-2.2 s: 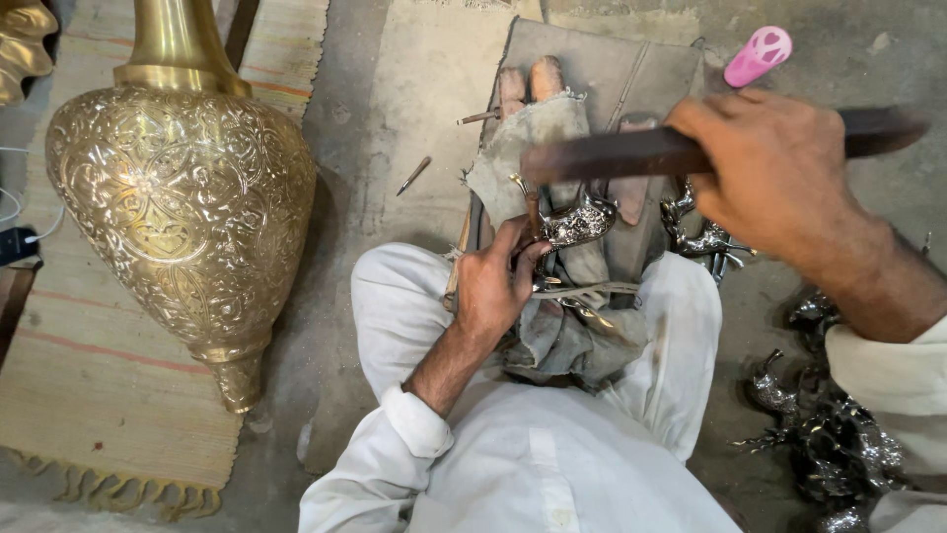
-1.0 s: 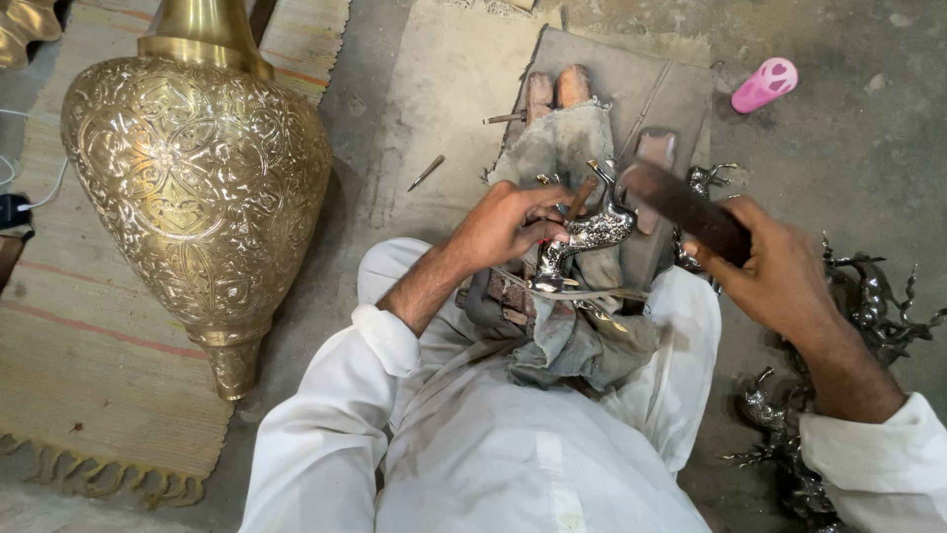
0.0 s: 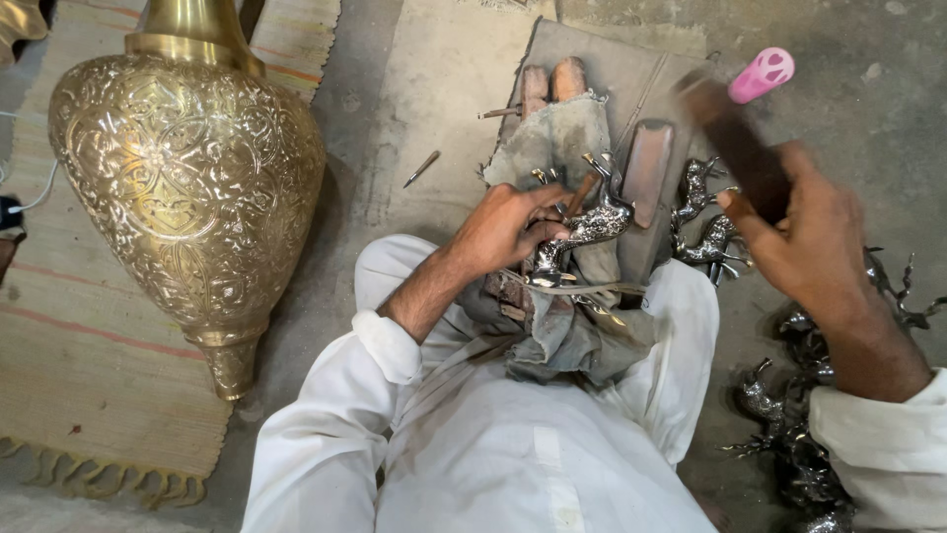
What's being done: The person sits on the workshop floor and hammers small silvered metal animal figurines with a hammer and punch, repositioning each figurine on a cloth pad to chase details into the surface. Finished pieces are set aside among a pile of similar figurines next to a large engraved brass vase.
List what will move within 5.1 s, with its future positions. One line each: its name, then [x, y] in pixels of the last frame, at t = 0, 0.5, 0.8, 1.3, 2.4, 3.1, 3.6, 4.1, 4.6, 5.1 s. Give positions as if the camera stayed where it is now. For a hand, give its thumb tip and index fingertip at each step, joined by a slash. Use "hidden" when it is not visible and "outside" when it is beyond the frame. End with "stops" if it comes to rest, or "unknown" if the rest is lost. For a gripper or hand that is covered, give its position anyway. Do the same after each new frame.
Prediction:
dark wooden hammer stick: [758, 170] [754, 213] [733, 216] [758, 216] [714, 229] [742, 196] [756, 181] [763, 170] [756, 170] [752, 171]
small metal punch: [577, 200] [556, 201] [570, 211] [568, 223] [519, 178] [562, 210] [557, 212] [559, 211] [553, 219] [547, 224]
left hand: [567, 233]/[572, 198] [558, 227]/[553, 195] [560, 241]/[568, 204] [552, 246]/[562, 219] [538, 210]/[526, 185] [540, 231]/[564, 203] [548, 230]/[560, 200] [535, 234]/[562, 203] [531, 241]/[551, 213] [539, 238]/[542, 224]
right hand: [731, 209]/[762, 184] [730, 233]/[729, 194] [713, 230]/[720, 197] [736, 228]/[730, 198] [707, 257]/[723, 222] [728, 227]/[725, 171] [736, 202]/[713, 154] [738, 195]/[727, 152] [725, 189]/[711, 146] [740, 200]/[714, 153]

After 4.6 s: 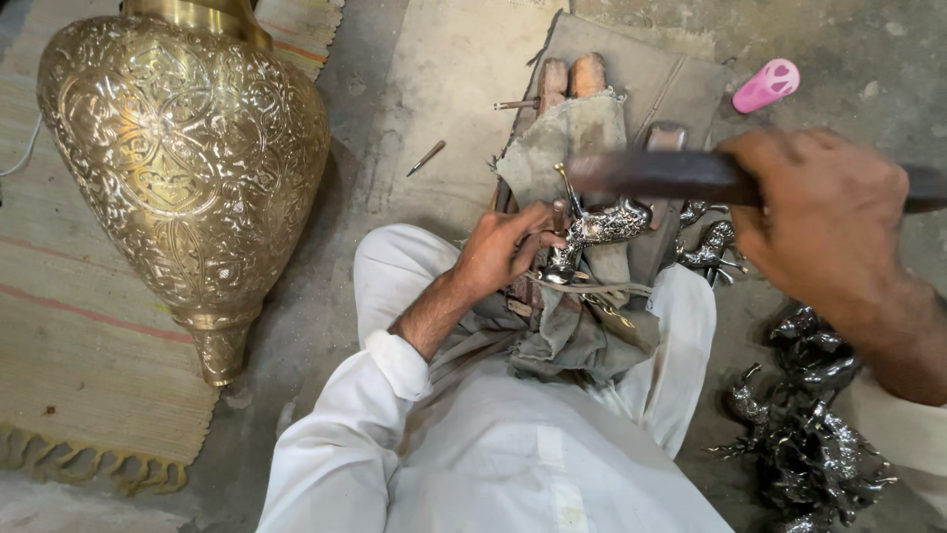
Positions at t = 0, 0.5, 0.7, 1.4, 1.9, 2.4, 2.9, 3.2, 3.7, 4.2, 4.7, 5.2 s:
dark wooden hammer stick: [769, 181] [765, 181] [761, 184] [763, 186] [767, 192] [777, 193] [782, 198] [776, 221] [722, 241] [786, 199] hidden hidden
small metal punch: [559, 218] [553, 222] [551, 225] [554, 231] [560, 234] [573, 224] [577, 215] [546, 196] [598, 208] [585, 201] [510, 263] [506, 259]
left hand: [535, 239]/[559, 211] [543, 235]/[549, 222] [538, 238]/[546, 227] [538, 246]/[552, 233] [544, 243]/[555, 233] [563, 248]/[576, 223] [566, 245]/[568, 220] [552, 224]/[550, 192] [573, 232]/[597, 206] [575, 231]/[581, 204] [512, 280]/[508, 258] [529, 275]/[516, 263]
right hand: [737, 197]/[727, 153] [751, 209]/[729, 161] [752, 206]/[726, 169] [755, 189]/[726, 170] [760, 206]/[737, 180] [763, 221]/[744, 173] [759, 216]/[750, 171] [743, 244]/[739, 197] [719, 265]/[731, 235] [735, 231]/[765, 209] [682, 353]/[687, 349] [584, 308]/[591, 300]

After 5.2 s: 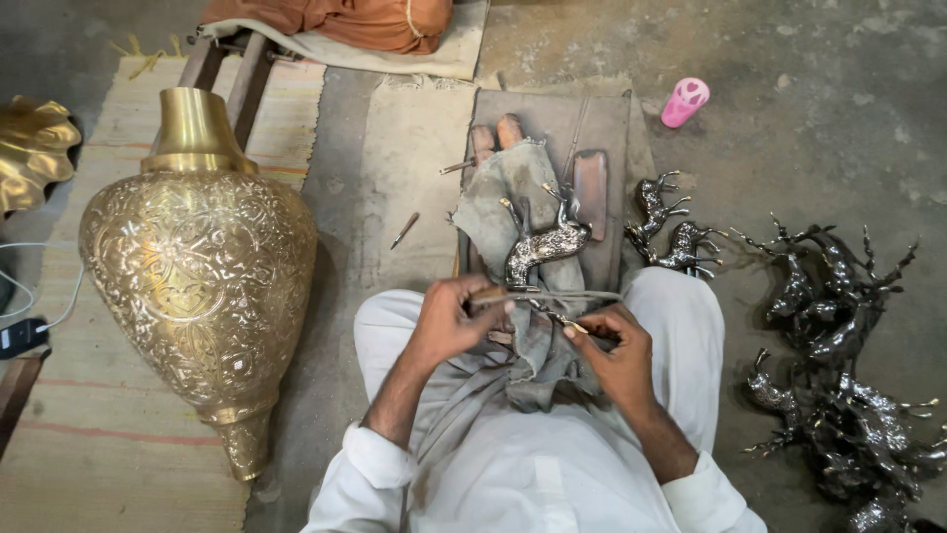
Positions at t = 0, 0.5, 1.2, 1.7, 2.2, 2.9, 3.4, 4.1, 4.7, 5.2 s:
small metal punch: [485, 298] [517, 226] [525, 248] [492, 239] [469, 305] [439, 288] [437, 262] [505, 319] [485, 303] [476, 263]
silvered deer figurine: [545, 247] [556, 240] [615, 256] [578, 314] [547, 254] [527, 261] [534, 260] [539, 254] [549, 257] [532, 250]
grey rope loop: [550, 296] [571, 260] [577, 264] [561, 263] [549, 301] [513, 284] [487, 272] [520, 277] [553, 276] [587, 284]
left hand: [509, 307]/[496, 300] [541, 225]/[528, 222] [546, 257]/[538, 246] [512, 246]/[502, 235] [488, 318]/[484, 304] [460, 293]/[450, 286] [462, 256]/[458, 265] [490, 312]/[496, 284] [505, 311]/[483, 289] [480, 272]/[483, 254]
right hand: [573, 328]/[578, 319] [569, 302]/[575, 292] [727, 228]/[700, 240] [655, 216]/[623, 236] [573, 164]/[555, 167] [555, 241]/[565, 214] [560, 238]/[593, 194] [551, 276]/[602, 228] [623, 265]/[631, 236] [674, 388]/[695, 363]

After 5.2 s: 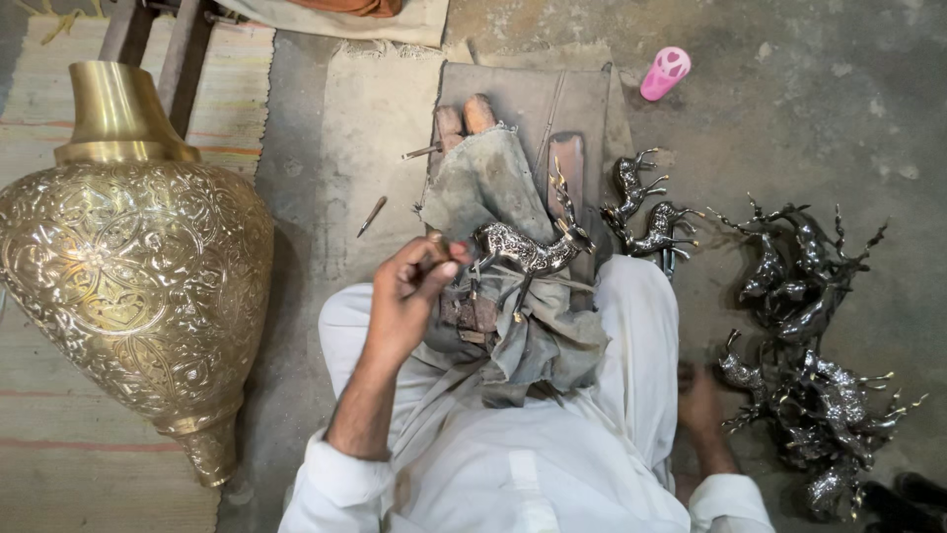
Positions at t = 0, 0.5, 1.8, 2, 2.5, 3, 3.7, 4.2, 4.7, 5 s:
dark wooden hammer stick: hidden [701, 355] [764, 227] [753, 216] [767, 244] [762, 246] [755, 243] [745, 238] [738, 228] [738, 224]
small metal punch: [447, 253] [509, 207] [589, 236] [583, 238] [582, 243] [580, 248] [577, 246] [580, 243] [576, 247] [569, 243]
left hand: [451, 263]/[454, 244] [535, 243]/[525, 218] [571, 257]/[570, 240] [548, 263]/[573, 235] [565, 262]/[566, 242] [554, 269]/[570, 242] [555, 269]/[564, 243] [549, 272]/[564, 241] [551, 271]/[560, 247] [548, 266]/[557, 244]
right hand: [648, 366]/[668, 341] [688, 341]/[681, 349] [753, 242]/[757, 207] [754, 246]/[757, 209] [756, 259]/[755, 220] [760, 259]/[750, 222] [743, 249]/[747, 223] [734, 249]/[745, 225] [738, 255]/[746, 225] [739, 256]/[746, 225]

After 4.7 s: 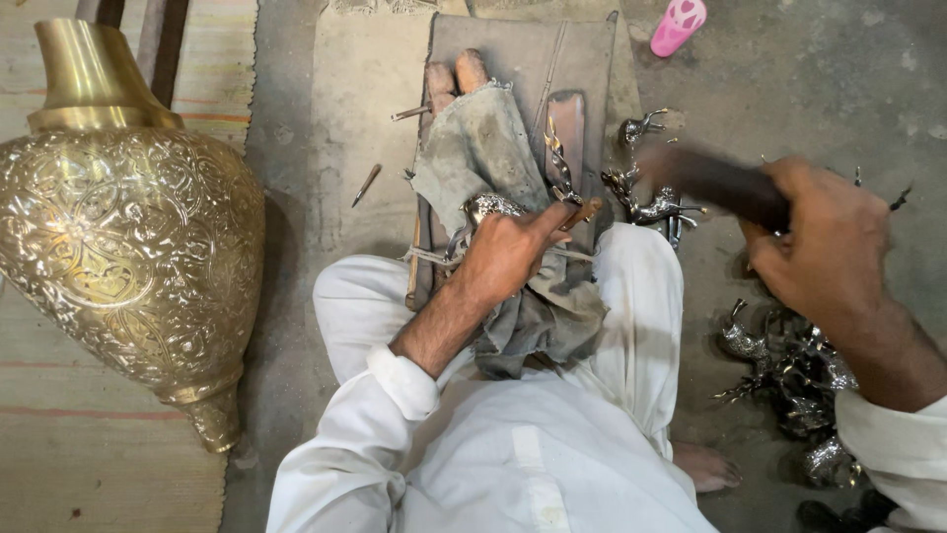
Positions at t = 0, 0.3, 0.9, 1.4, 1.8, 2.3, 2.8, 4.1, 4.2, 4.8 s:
dark wooden hammer stick: [752, 192] [752, 188] [747, 195] [762, 205] [759, 203] [760, 190] [730, 151] [722, 147] [746, 170] [723, 214]
small metal punch: [579, 215] [571, 210] [570, 221] [568, 220] [565, 219] [556, 209] [547, 208] [547, 217] [546, 221] [586, 209]
left hand: [552, 240]/[562, 214] [549, 235]/[558, 212] [544, 241]/[560, 215] [542, 243]/[553, 217] [540, 241]/[551, 216] [545, 236]/[546, 216] [536, 237]/[542, 213] [535, 246]/[540, 215] [534, 244]/[537, 217] [573, 231]/[570, 209]
right hand: [750, 222]/[760, 189] [751, 222]/[761, 189] [742, 215]/[747, 184] [750, 217]/[745, 188] [746, 214]/[742, 182] [750, 207]/[741, 171] [734, 191]/[725, 147] [728, 184]/[712, 149] [729, 194]/[708, 157] [699, 235]/[733, 195]

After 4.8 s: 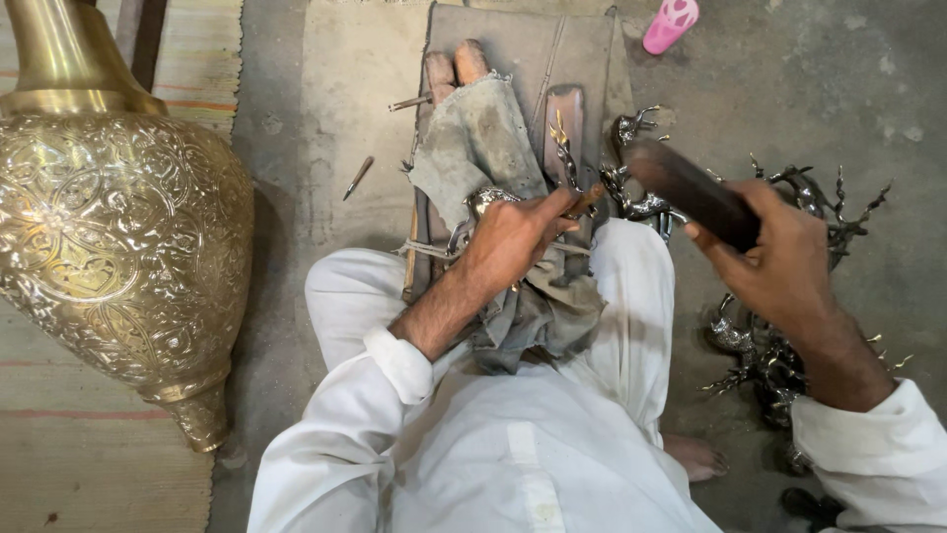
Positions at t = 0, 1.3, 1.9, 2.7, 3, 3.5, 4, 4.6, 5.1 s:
dark wooden hammer stick: [715, 210] [738, 203] [736, 217] [728, 216] [722, 214] [538, 274] [564, 210] [580, 243] [597, 219]
small metal punch: [582, 204] [586, 206] [584, 211] [576, 212] [531, 180] [423, 160] [438, 160] [486, 172] [414, 161]
silvered deer figurine: [500, 200] [500, 200] [500, 200] [500, 200] [500, 200] [500, 200] [504, 176] [526, 176] [525, 183]
grey rope loop: [562, 247] [562, 247] [562, 247] [562, 247] [562, 247] [562, 247] [509, 216] [419, 243] [503, 229]
left hand: [569, 225]/[566, 204] [556, 229]/[571, 202] [551, 230]/[571, 202] [548, 233]/[562, 205] [535, 212]/[537, 180] [455, 180]/[442, 157] [466, 189]/[455, 161] [509, 201]/[496, 175] [449, 184]/[435, 159]
right hand: [691, 231]/[724, 192] [738, 232]/[754, 197] [735, 241]/[748, 206] [733, 237]/[749, 203] [721, 247]/[741, 208] [513, 284]/[533, 256] [542, 237]/[568, 218] [559, 272]/[577, 263] [568, 244]/[578, 232]

